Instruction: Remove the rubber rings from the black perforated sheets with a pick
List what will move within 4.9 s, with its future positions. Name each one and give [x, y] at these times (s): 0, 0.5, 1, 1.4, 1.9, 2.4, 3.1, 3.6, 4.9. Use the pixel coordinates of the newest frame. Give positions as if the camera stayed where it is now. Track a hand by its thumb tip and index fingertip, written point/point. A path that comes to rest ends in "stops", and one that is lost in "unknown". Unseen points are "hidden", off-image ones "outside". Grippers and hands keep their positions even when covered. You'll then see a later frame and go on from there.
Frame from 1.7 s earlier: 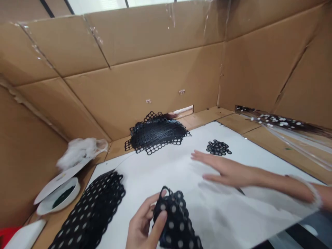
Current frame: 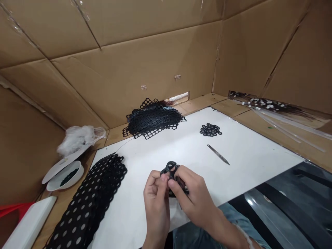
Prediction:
black perforated sheet: [174, 180] [165, 191] [174, 188] [168, 191] [171, 188] [174, 190] [166, 188] [167, 193] [176, 206]
left hand: [166, 174]/[164, 185] [150, 174]/[151, 175] [164, 174]/[165, 183] [158, 167]/[157, 174] [159, 168]/[159, 180] [167, 173]/[165, 183] [164, 182]/[145, 197] [161, 180]/[142, 194] [174, 183]/[169, 197]
right hand: [170, 181]/[176, 190] [186, 159]/[186, 173] [166, 181]/[182, 187] [173, 167]/[173, 184] [182, 159]/[183, 177] [178, 163]/[177, 181] [215, 114]/[213, 120] [204, 121]/[205, 118] [165, 174]/[174, 176]

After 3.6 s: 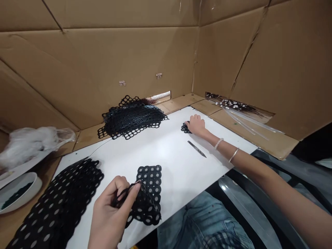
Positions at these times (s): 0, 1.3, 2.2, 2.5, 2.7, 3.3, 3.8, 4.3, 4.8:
black perforated sheet: [147, 196] [156, 208] [139, 200] [145, 195] [147, 194] [151, 206] [141, 211] [152, 204] [153, 212]
handful of black rubber rings: hidden hidden [174, 172] [173, 163] hidden hidden hidden hidden hidden
left hand: [140, 183]/[119, 203] [154, 185]/[150, 200] [132, 172]/[126, 203] [125, 172]/[121, 200] [131, 169]/[129, 192] [137, 178]/[146, 201] [134, 184]/[135, 200] [141, 178]/[141, 201] [145, 184]/[145, 210]
right hand: [184, 121]/[185, 118] [144, 176]/[155, 177] [172, 158]/[174, 182] [167, 153]/[166, 161] [162, 161]/[163, 165] [147, 171]/[154, 188] [156, 156]/[164, 176] [155, 159]/[157, 172] [153, 168]/[157, 185]

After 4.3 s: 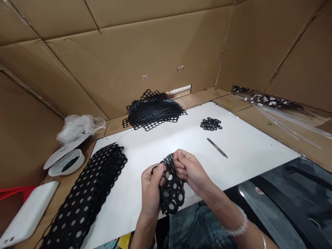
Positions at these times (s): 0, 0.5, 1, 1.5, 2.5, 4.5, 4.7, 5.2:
black perforated sheet: [171, 188] [172, 195] [164, 197] [165, 192] [167, 196] [201, 193] [217, 211] [183, 200]
handful of black rubber rings: hidden hidden [185, 164] [180, 169] hidden hidden hidden hidden
left hand: [162, 164]/[161, 183] [167, 169]/[165, 192] [145, 170]/[148, 191] [147, 166]/[150, 189] [150, 171]/[150, 188] [168, 202]/[170, 202] [203, 246]/[192, 191] [177, 175]/[179, 177]
right hand: [175, 148]/[176, 161] [173, 156]/[176, 173] [180, 148]/[186, 167] [174, 154]/[174, 158] [172, 154]/[177, 172] [192, 161]/[214, 169] [202, 201]/[229, 191] [166, 156]/[174, 157]

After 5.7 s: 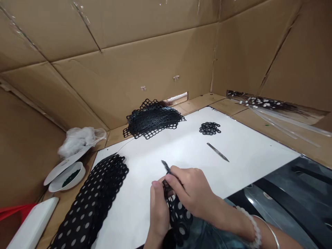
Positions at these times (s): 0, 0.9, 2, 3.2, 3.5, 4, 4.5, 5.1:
black perforated sheet: [179, 211] [178, 204] [171, 206] [166, 217] [167, 213] [168, 210] [184, 205] [183, 217]
handful of black rubber rings: hidden hidden [188, 165] [182, 170] [182, 172] hidden hidden hidden
left hand: [160, 178]/[175, 189] [173, 172]/[169, 191] [161, 180]/[158, 195] [148, 174]/[157, 181] [149, 180]/[152, 203] [155, 177]/[156, 199] [171, 178]/[170, 193] [178, 181]/[179, 204]
right hand: [166, 173]/[177, 186] [176, 160]/[182, 179] [184, 153]/[183, 164] [175, 159]/[184, 174] [174, 158]/[173, 163] [173, 164]/[176, 183] [185, 157]/[196, 175] [174, 177]/[182, 200]

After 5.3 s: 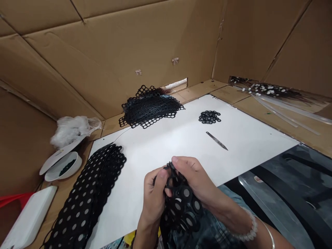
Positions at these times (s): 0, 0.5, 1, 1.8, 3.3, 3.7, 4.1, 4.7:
black perforated sheet: [181, 204] [176, 195] [173, 193] [170, 193] [164, 200] [161, 195] [159, 194] [163, 198]
handful of black rubber rings: hidden [185, 163] [197, 169] hidden [234, 118] hidden hidden hidden
left hand: [164, 167]/[168, 191] [161, 169]/[162, 188] [165, 164]/[167, 183] [159, 161]/[159, 174] [150, 165]/[145, 179] [147, 162]/[141, 176] [143, 161]/[138, 175] [155, 161]/[154, 172]
right hand: [171, 157]/[176, 181] [176, 151]/[172, 153] [183, 163]/[190, 176] [174, 149]/[178, 169] [230, 107]/[224, 125] [198, 111]/[200, 108] [196, 114]/[196, 109] [190, 119]/[188, 113]

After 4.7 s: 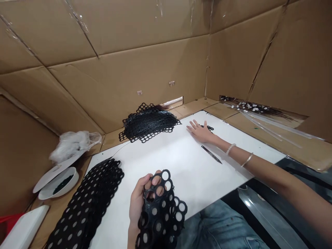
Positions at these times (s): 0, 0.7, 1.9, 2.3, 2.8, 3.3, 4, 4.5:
black perforated sheet: [161, 211] [170, 214] [147, 191] [159, 160] [171, 159] [175, 161] [174, 163] [174, 171]
left hand: [154, 174]/[153, 186] [157, 206]/[161, 191] [111, 185]/[117, 187] [133, 177]/[129, 179] [177, 178]/[175, 171] [180, 180]/[180, 184] [170, 173]/[173, 168] [175, 182]/[180, 176]
right hand: [187, 134]/[186, 129] [162, 205]/[177, 190] [165, 216]/[160, 200] [177, 145]/[176, 138] [161, 176]/[169, 175] [172, 181]/[171, 176] [177, 184]/[175, 195] [191, 184]/[195, 177]

